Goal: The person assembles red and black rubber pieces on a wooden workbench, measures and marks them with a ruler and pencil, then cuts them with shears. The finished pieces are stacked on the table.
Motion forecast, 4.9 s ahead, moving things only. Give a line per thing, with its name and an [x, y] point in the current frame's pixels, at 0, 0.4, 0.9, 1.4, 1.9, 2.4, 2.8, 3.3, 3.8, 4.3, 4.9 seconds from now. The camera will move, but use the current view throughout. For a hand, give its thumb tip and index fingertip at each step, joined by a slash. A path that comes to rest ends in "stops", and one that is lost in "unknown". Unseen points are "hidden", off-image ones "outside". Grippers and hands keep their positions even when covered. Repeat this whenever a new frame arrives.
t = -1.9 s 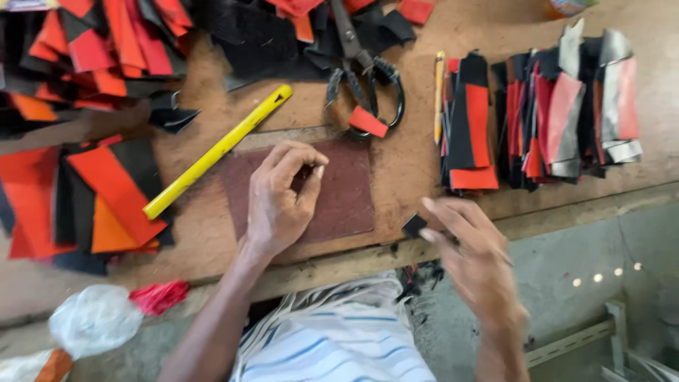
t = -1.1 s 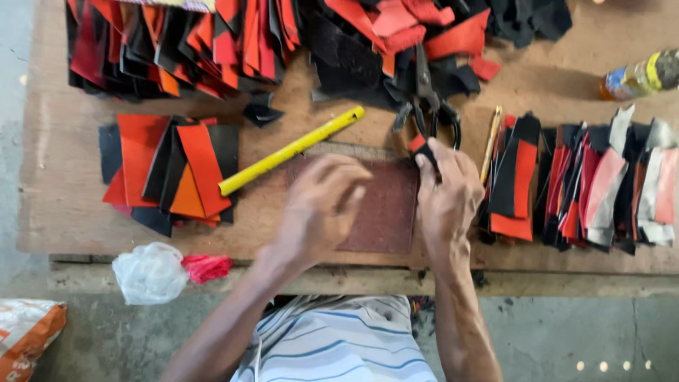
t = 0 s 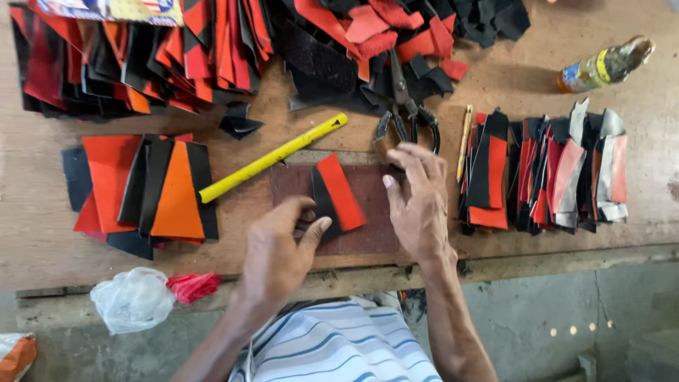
black and red joined rubber panel: [334, 197] [338, 202] [348, 201] stops
irregular pointed red rubber piece: [422, 44] [422, 44] [422, 44] [422, 44] [431, 36] [370, 36] [354, 145] [344, 143] [351, 151] [346, 153] [343, 155]
left hand: [321, 221]/[311, 206] [322, 235]/[322, 187] [316, 209]/[317, 171] [319, 179]/[320, 149] [316, 174]/[318, 144] [312, 169]/[318, 142] [311, 171]/[316, 143] [303, 164]/[308, 142] [344, 222]/[344, 194] [337, 227]/[345, 188] [338, 229]/[350, 186]
right hand: [387, 182]/[393, 153] [358, 236]/[361, 211] [388, 184]/[407, 159] [384, 157]/[428, 119] [381, 33]/[369, 2] [381, 6]/outside [359, 127]/[344, 117] [355, 138]/[339, 122] [362, 140]/[350, 126] [356, 142]/[342, 131] [350, 142]/[338, 125]

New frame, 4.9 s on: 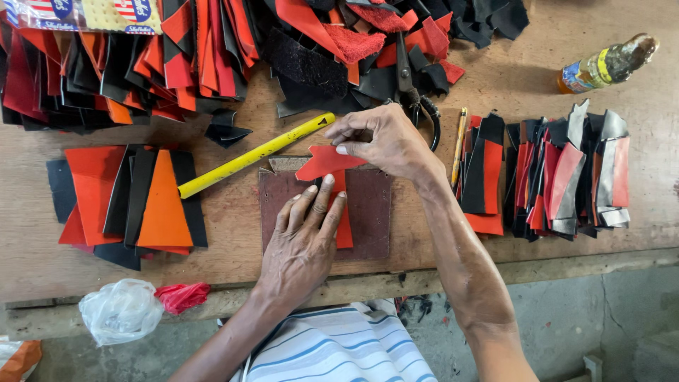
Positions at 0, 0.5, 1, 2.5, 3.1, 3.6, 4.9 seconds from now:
irregular pointed red rubber piece: [333, 161] [331, 162] [328, 174] stops
left hand: [328, 237]/[339, 194] [328, 238]/[341, 193] [320, 234]/[334, 195] [337, 259]/[325, 201] [340, 264]/[335, 205] [341, 264]/[334, 210] [299, 246]/[334, 205]
right hand: [338, 150]/[326, 132] [337, 151]/[325, 132] [338, 164]/[327, 144] [356, 156]/[350, 143] [348, 154]/[345, 136] [336, 176]/[328, 158] [335, 183]/[331, 161]

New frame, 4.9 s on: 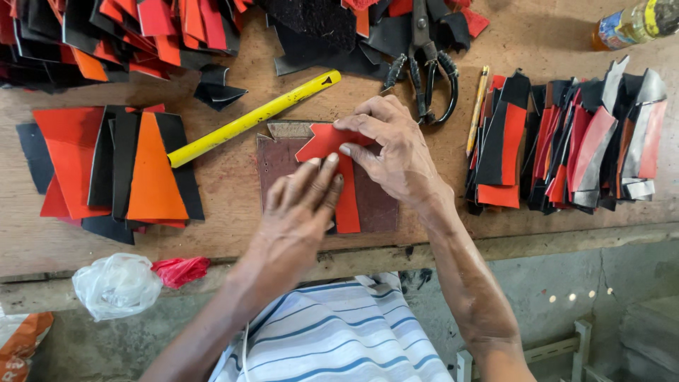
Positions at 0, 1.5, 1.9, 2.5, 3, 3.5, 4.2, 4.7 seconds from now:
yellow ruler: [255, 119] [252, 118] [355, 123] [355, 189] [351, 190] [350, 186] stops
left hand: [302, 219]/[339, 175] [332, 216]/[340, 174] [324, 215]/[341, 168] [330, 207]/[347, 156] [339, 212]/[349, 153] stops
right hand: [341, 151]/[337, 126] [318, 93]/[318, 80] [381, 194]/[386, 171] [353, 253]/[365, 223] [349, 269]/[363, 221] [348, 271]/[367, 227] stops

